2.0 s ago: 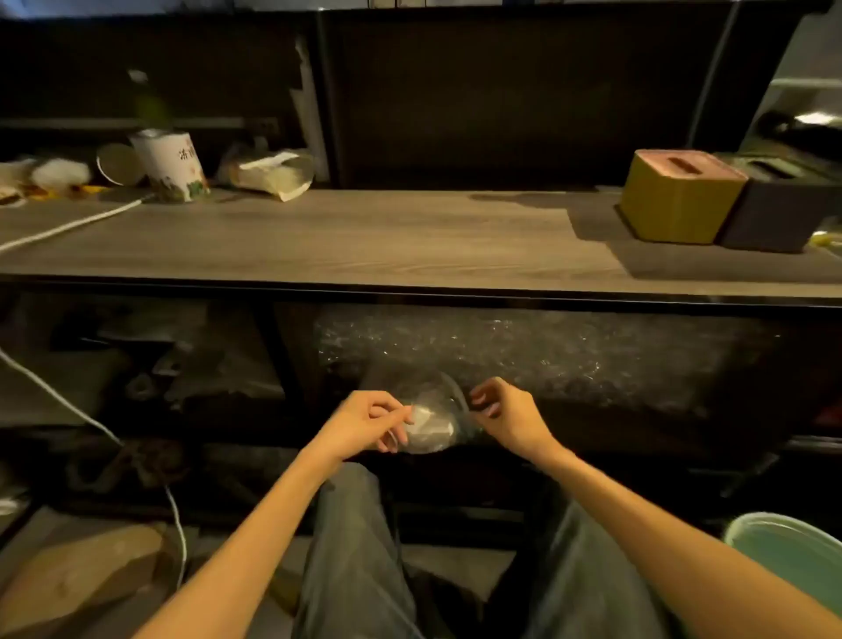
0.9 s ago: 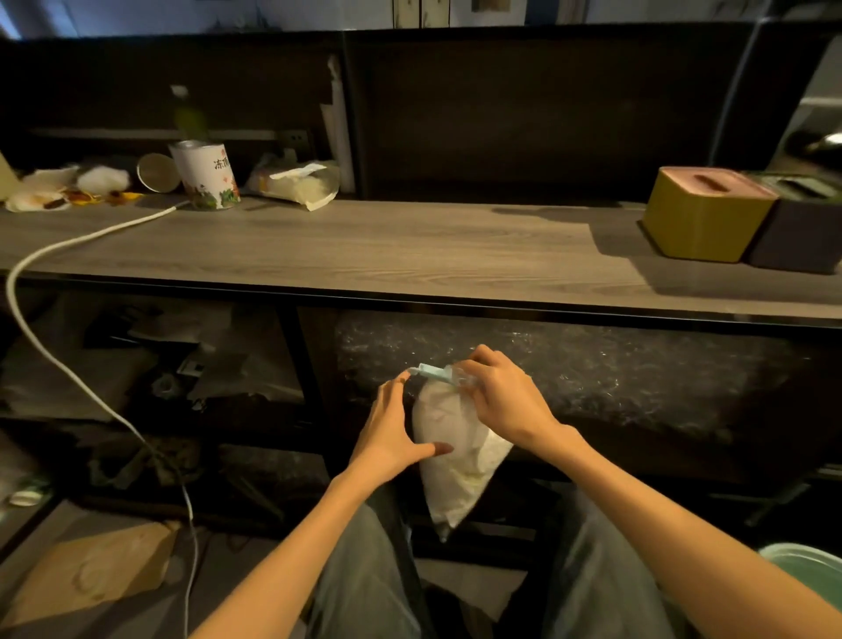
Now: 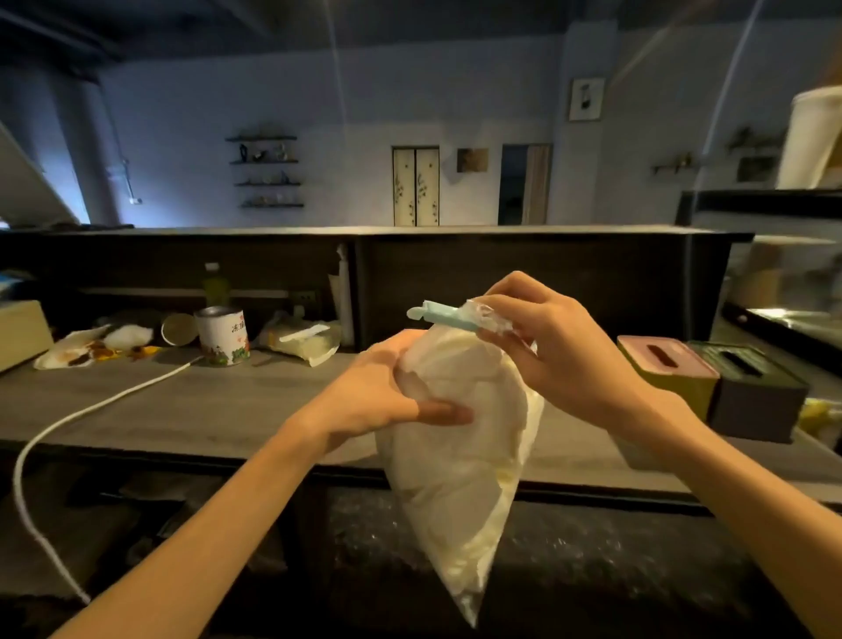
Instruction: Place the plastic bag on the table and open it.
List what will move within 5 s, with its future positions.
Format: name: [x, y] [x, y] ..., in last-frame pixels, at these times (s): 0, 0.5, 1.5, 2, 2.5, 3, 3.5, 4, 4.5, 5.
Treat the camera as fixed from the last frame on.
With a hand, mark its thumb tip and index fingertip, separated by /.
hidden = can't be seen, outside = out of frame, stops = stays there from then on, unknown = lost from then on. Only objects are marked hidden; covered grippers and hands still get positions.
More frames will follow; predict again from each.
clear plastic bag of tissues: [460, 448] [463, 353] [472, 328] [471, 324] [465, 326] [482, 336] [484, 343] [477, 350] [458, 342] [455, 334]
light blue sealing clip: [450, 316] [485, 329] [483, 314] [496, 326] [509, 337] [521, 349] [553, 401] [552, 391] [550, 378] [550, 378]
left hand: [469, 420]/[456, 338] [454, 362]/[476, 304] [488, 327]/[482, 320] [510, 333]/[504, 323] [502, 331]/[499, 328] [481, 314]/[484, 327] [474, 330]/[464, 338] [468, 333]/[451, 329] [439, 327]/[424, 338] [436, 331]/[429, 338]
right hand: [479, 339]/[461, 310] [497, 355]/[489, 335] [494, 332]/[490, 332] [505, 318]/[504, 329] [503, 320]/[498, 328] [529, 316]/[524, 337] [550, 368]/[563, 385] [500, 346]/[504, 335] [471, 335]/[485, 331] [487, 338]/[497, 331]

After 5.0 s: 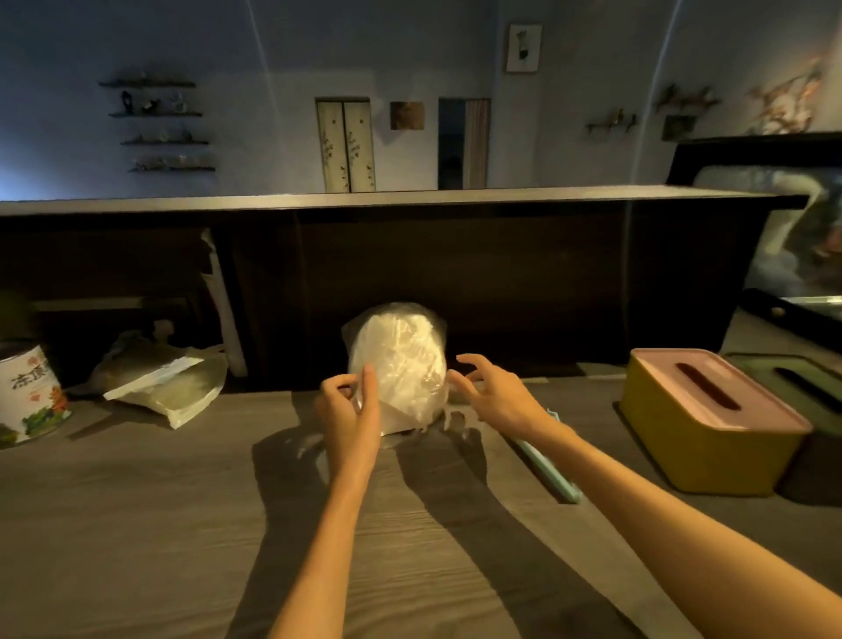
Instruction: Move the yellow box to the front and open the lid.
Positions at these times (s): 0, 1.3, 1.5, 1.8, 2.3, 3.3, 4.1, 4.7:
yellow plastic box: [707, 437] [532, 487] [481, 539] [469, 571] [469, 572] [397, 563] [456, 545] [423, 547]
pink slotted lid: [713, 387] [520, 410] [464, 461] [452, 489] [452, 489] [560, 479] [586, 450] [587, 440]
left hand: [367, 371]/[357, 379] [484, 500]/[407, 395] [446, 563]/[400, 448] [420, 578]/[384, 459] [422, 588]/[387, 458] [346, 631]/[330, 471] [366, 629]/[373, 472] [371, 429]/[385, 430]
right hand: [447, 371]/[459, 353] [579, 474]/[522, 410] [534, 519]/[468, 460] [433, 560]/[415, 478] [404, 537]/[413, 481] [522, 435]/[535, 418] [531, 442]/[527, 416] [464, 425]/[461, 464]

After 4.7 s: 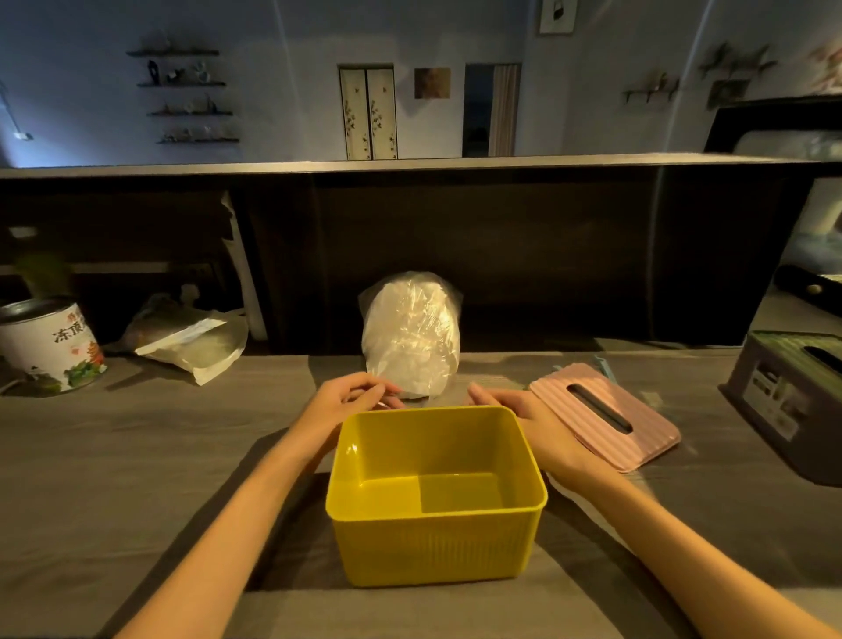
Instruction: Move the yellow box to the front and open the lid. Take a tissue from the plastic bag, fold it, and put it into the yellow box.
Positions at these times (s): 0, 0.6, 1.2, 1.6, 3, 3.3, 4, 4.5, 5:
clear plastic bag of tissues: [412, 335] [402, 330] [401, 319] stops
stack of folded white tissues: hidden hidden [415, 375] [422, 351] [408, 389] [403, 394] [356, 376] [355, 378] [367, 381]
left hand: [382, 390]/[396, 393] [369, 341]/[377, 321] [405, 389]/[428, 410] [423, 429]/[441, 432] [417, 376]/[422, 382] [400, 346]/[431, 374] [385, 355]/[382, 356] [384, 354]/[383, 362] [390, 361]/[390, 366]
right hand: [473, 390]/[469, 428] [414, 357]/[419, 313] [408, 385]/[404, 357] [426, 341]/[430, 326] [452, 324]/[438, 327] [425, 354]/[423, 350] [405, 411]/[419, 374] [442, 428]/[416, 399] [449, 351]/[438, 331]

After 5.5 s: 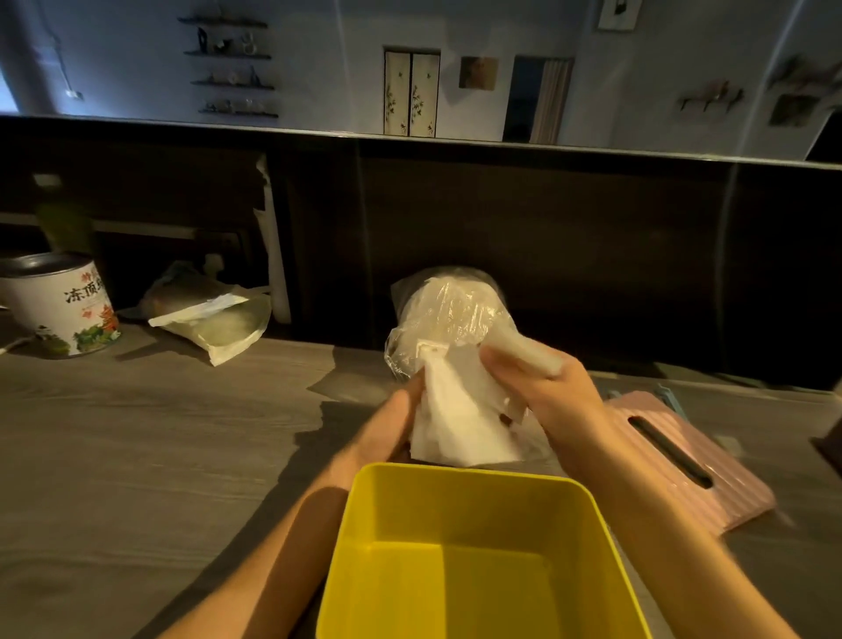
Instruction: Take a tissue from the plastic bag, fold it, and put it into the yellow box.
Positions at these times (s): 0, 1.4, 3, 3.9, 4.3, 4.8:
stack of folded white tissues: [454, 406] [440, 400] [443, 412] [446, 412] [443, 419] [439, 423]
left hand: [432, 374]/[456, 384] [465, 396]/[482, 393] [447, 357]/[472, 385] [428, 356]/[424, 375] [411, 352]/[416, 382] [400, 351]/[407, 387]
right hand: [488, 353]/[480, 350] [480, 368]/[480, 358] [473, 374]/[470, 361] [458, 425]/[465, 371] [447, 426]/[459, 358] [449, 430]/[450, 364]

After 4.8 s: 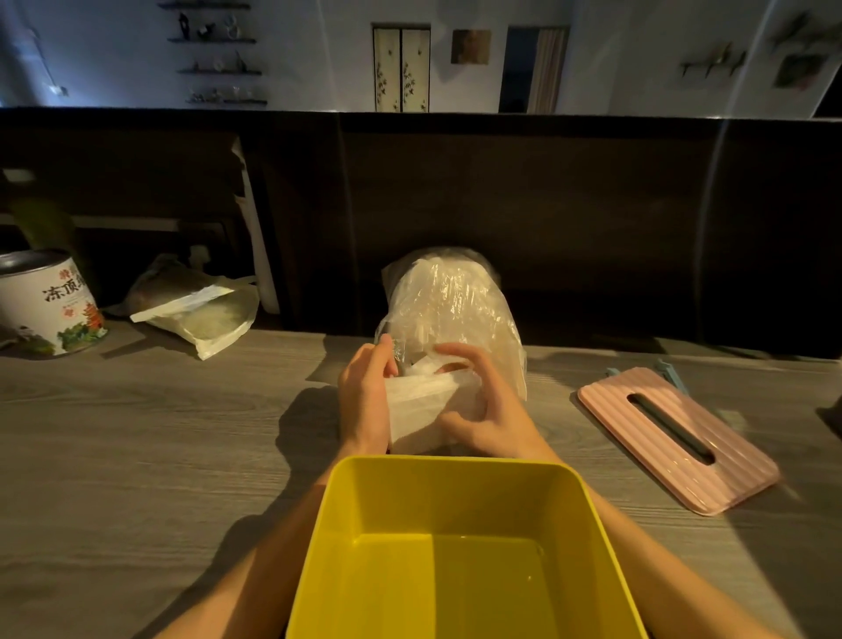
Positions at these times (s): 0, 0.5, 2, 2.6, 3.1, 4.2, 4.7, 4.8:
stack of folded white tissues: [430, 408] [427, 407] [410, 346] [372, 361] [388, 386] [433, 448] [410, 522] [402, 529]
left hand: [388, 336]/[396, 373] [406, 333]/[411, 378] [431, 260]/[458, 278] [394, 294]/[418, 299] [335, 271]/[390, 312] [448, 488]/[442, 407] [328, 457]/[315, 430] [337, 473]/[323, 443]
right hand: [441, 415]/[439, 347] [437, 427]/[425, 366] [459, 509]/[455, 404] [430, 473]/[449, 378] unknown

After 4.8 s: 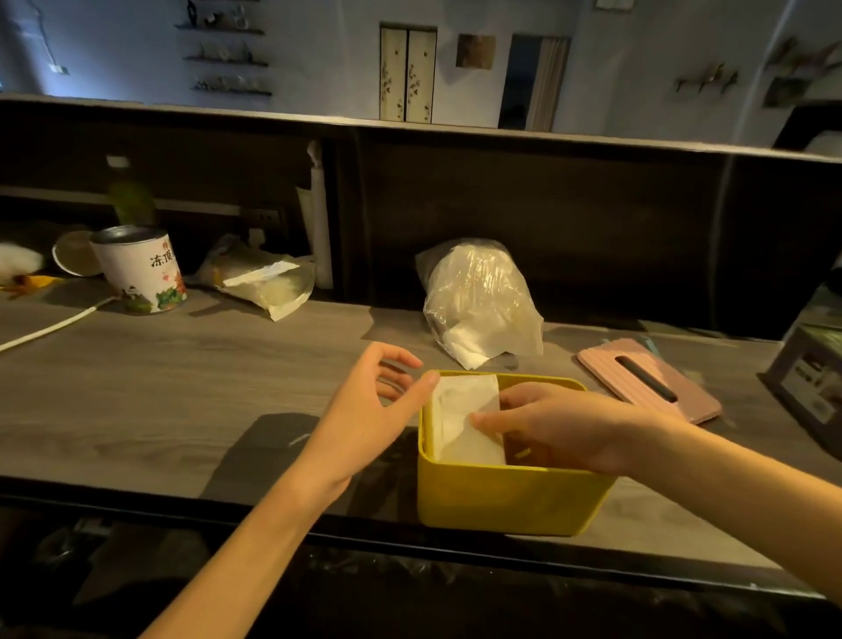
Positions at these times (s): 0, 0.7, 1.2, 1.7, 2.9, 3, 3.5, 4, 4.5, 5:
clear plastic bag of tissues: [478, 299] [478, 299] [478, 299] [480, 290] [479, 276] [478, 276] [476, 282] [483, 275] stops
stack of folded white tissues: [466, 420] [453, 434] [458, 440] stops
loose bunch of white tissues: hidden hidden hidden hidden [543, 313] [546, 306] [551, 297] [503, 354] [518, 327] [511, 318]
left hand: [434, 372]/[418, 358] [433, 381]/[423, 366] [432, 328]/[436, 325] [465, 308]/[455, 283] [469, 317]/[465, 307] [474, 317]/[470, 308] [475, 294]/[488, 317] [504, 323]/[514, 351] [501, 322]/[488, 320] [461, 298]/[454, 295]
right hand: [469, 420]/[468, 420] [464, 441]/[477, 450] [518, 321]/[511, 330] [482, 336]/[505, 292] [543, 285]/[547, 280] [550, 283]/[555, 279] [569, 278]/[559, 283] [513, 311]/[512, 315] [546, 285]/[543, 285] [580, 288]/[576, 287]

